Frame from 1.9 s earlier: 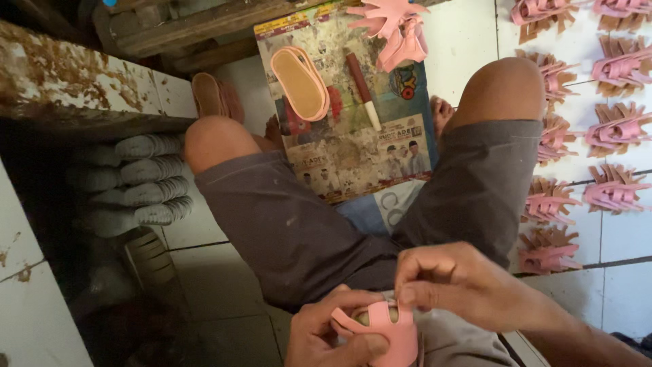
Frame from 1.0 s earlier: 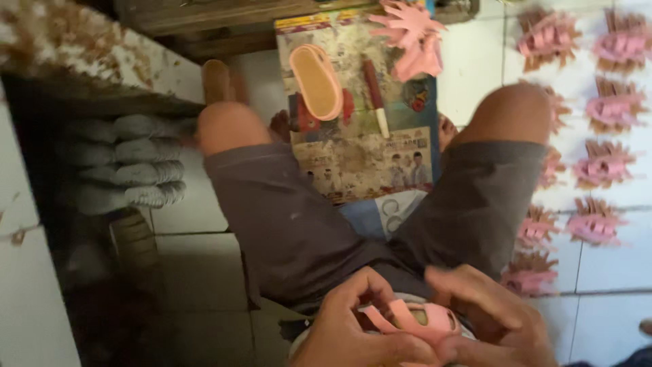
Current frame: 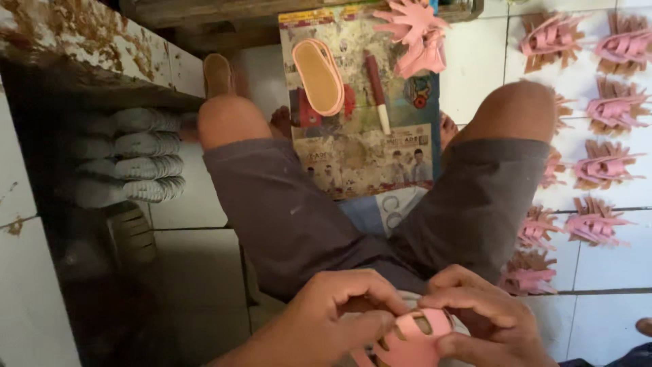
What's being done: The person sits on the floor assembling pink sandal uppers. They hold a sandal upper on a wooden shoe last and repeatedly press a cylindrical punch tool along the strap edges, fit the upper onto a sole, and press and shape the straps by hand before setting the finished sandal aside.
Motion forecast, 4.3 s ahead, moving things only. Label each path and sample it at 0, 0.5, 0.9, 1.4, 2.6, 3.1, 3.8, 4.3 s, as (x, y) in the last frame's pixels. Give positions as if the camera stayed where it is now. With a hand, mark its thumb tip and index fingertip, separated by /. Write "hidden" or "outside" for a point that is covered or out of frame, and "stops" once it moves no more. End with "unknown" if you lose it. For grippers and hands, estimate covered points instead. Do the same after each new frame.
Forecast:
pink sandal on wooden last: (411, 339) (404, 349) (404, 340) (376, 229) (375, 208) (395, 138) (281, 186) (292, 185)
left hand: (385, 329)/(398, 312) (385, 325)/(386, 318) (395, 304)/(418, 290) (355, 212)/(378, 211) (361, 222)/(367, 194) (395, 185)/(370, 171) (279, 191)/(273, 181) (282, 188)/(275, 181)
right hand: (447, 349)/(429, 306) (438, 362)/(419, 318) (432, 344)/(431, 265) (387, 285)/(421, 217) (402, 240)/(414, 199) (423, 179)/(411, 165) (280, 184)/(278, 174) (286, 151)/(280, 161)

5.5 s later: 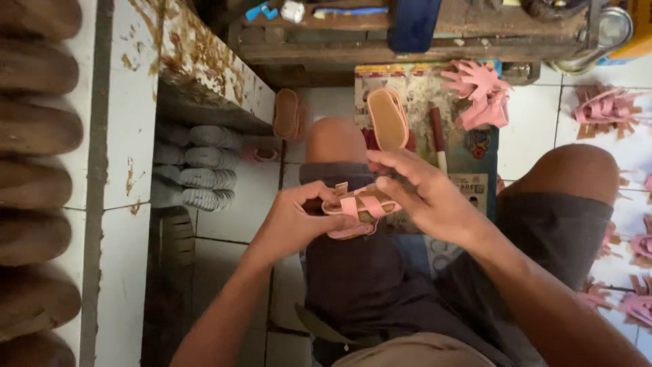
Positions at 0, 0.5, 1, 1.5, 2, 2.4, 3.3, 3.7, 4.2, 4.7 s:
pink sandal on wooden last: (359, 210) (351, 213) (358, 224) (367, 237) (397, 235) (395, 202) (404, 233) (378, 209) (372, 217) (368, 224)
left hand: (345, 219)/(340, 207) (349, 218)/(342, 210) (359, 247)/(346, 216) (359, 261)/(349, 242) (370, 268)/(357, 250) (357, 241)/(399, 233) (374, 232)/(420, 234) (363, 234)/(347, 226) (360, 239)/(345, 228) (365, 241)/(358, 232)
right hand: (380, 183)/(368, 154) (353, 210)/(353, 199) (357, 238)/(364, 180) (372, 234)/(358, 214) (400, 228)/(376, 193) (383, 167)/(376, 174) (397, 202)/(417, 184) (388, 211)/(379, 173) (365, 206)/(360, 194) (372, 225)/(362, 211)

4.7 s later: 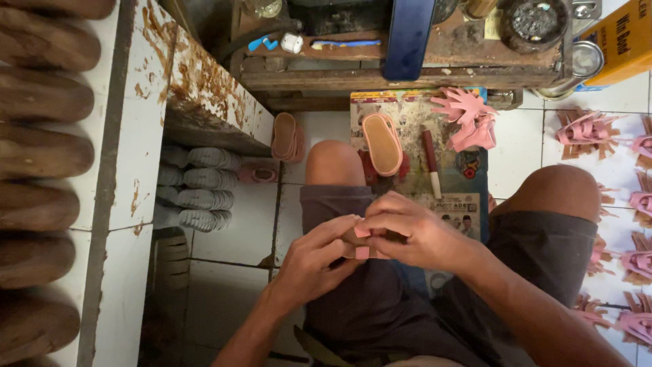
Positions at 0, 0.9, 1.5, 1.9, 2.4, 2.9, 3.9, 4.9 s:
pink sandal on wooden last: (367, 243) (360, 236) (465, 193) (473, 200) (450, 205) (447, 208) (421, 249) (442, 219)
left hand: (363, 259)/(356, 250) (369, 254)/(354, 245) (437, 254)/(410, 196) (457, 253)/(442, 177) (437, 241)/(428, 179) (430, 250)/(423, 181) (397, 218)/(435, 192) (424, 231)/(406, 180)
right hand: (371, 244)/(361, 229) (394, 245)/(381, 225) (440, 256)/(468, 182) (450, 265)/(478, 183) (434, 270)/(466, 186) (434, 273)/(459, 186) (476, 236)/(498, 187) (428, 258)/(452, 194)

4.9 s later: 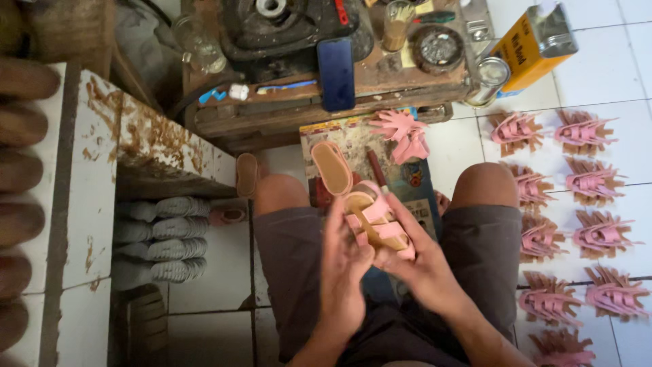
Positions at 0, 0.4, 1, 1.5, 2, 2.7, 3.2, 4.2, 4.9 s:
pink sandal on wooden last: (379, 224) (363, 229) (287, 218) (295, 214) (295, 217) (294, 228) (336, 270) (362, 222) (382, 242)
red and white cylindrical punch tool: (377, 171) (377, 171) (377, 171) (377, 171) (377, 171) (377, 171) (377, 171) (400, 185) (409, 190)
left hand: (359, 236)/(343, 195) (340, 246)/(338, 221) (297, 237)/(273, 201) (286, 227)/(275, 199) (281, 211)/(283, 194) (295, 226)/(287, 206) (320, 263)/(333, 226) (354, 225)/(357, 158) (397, 270)/(377, 184)
right hand: (375, 261)/(388, 201) (369, 204)/(358, 169) (305, 232)/(297, 202) (311, 217)/(300, 191) (310, 197)/(294, 179) (303, 224)/(294, 208) (340, 193)/(331, 188) (411, 200)/(400, 191) (420, 200)/(409, 198)

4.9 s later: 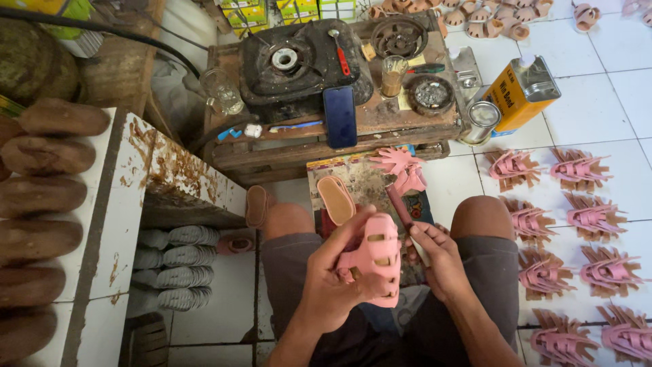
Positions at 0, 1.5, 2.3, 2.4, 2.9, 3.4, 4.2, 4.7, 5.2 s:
pink sandal on wooden last: (375, 260) (382, 279) (366, 278) (359, 276) (347, 269) (344, 267) (344, 267) (328, 258) (311, 274)
red and white cylindrical punch tool: (405, 219) (447, 256) (411, 252) (407, 249) (379, 252) (367, 269) (365, 273) (367, 281) (316, 240)
left hand: (388, 284)/(371, 208) (384, 298)/(383, 226) (357, 276)/(368, 229) (352, 269)/(365, 228) (347, 260)/(347, 221) (348, 254)/(343, 218) (342, 247)/(344, 220) (325, 243)/(327, 215) (326, 274)/(321, 232)
right hand: (417, 229)/(407, 227) (457, 283)/(428, 261) (441, 271)/(416, 253) (438, 265)/(410, 253) (412, 279)/(399, 253) (401, 279)/(399, 255) (394, 282)/(390, 260) (399, 292)/(390, 274) (353, 259)/(344, 237)

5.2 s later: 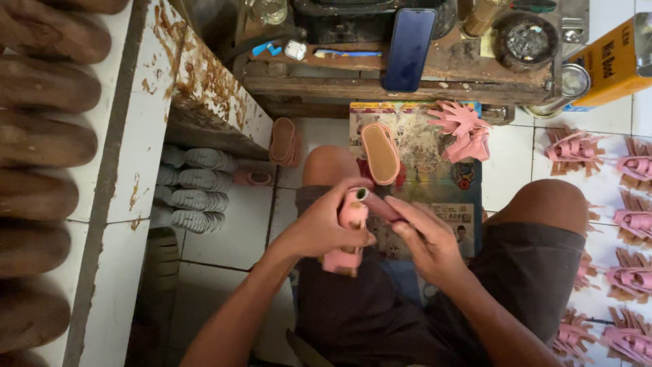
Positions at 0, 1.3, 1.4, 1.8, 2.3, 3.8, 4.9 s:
pink sandal on wooden last: (348, 234) (349, 236) (346, 235) (348, 221) (355, 205) (379, 231) (389, 202)
red and white cylindrical punch tool: (383, 209) (367, 222) (377, 224) (388, 212) (394, 208) (408, 185) (431, 229)
left hand: (368, 239)/(366, 190) (364, 239)/(368, 204) (363, 239)/(367, 204) (369, 237)/(364, 186) (369, 226)/(373, 178) (392, 247)/(399, 192) (376, 170)/(383, 164)
right hand: (399, 227)/(394, 201) (395, 236)/(388, 213) (392, 233)/(383, 212) (401, 224)/(395, 201) (404, 220)/(399, 197) (405, 213)/(403, 186) (439, 235)/(439, 215)

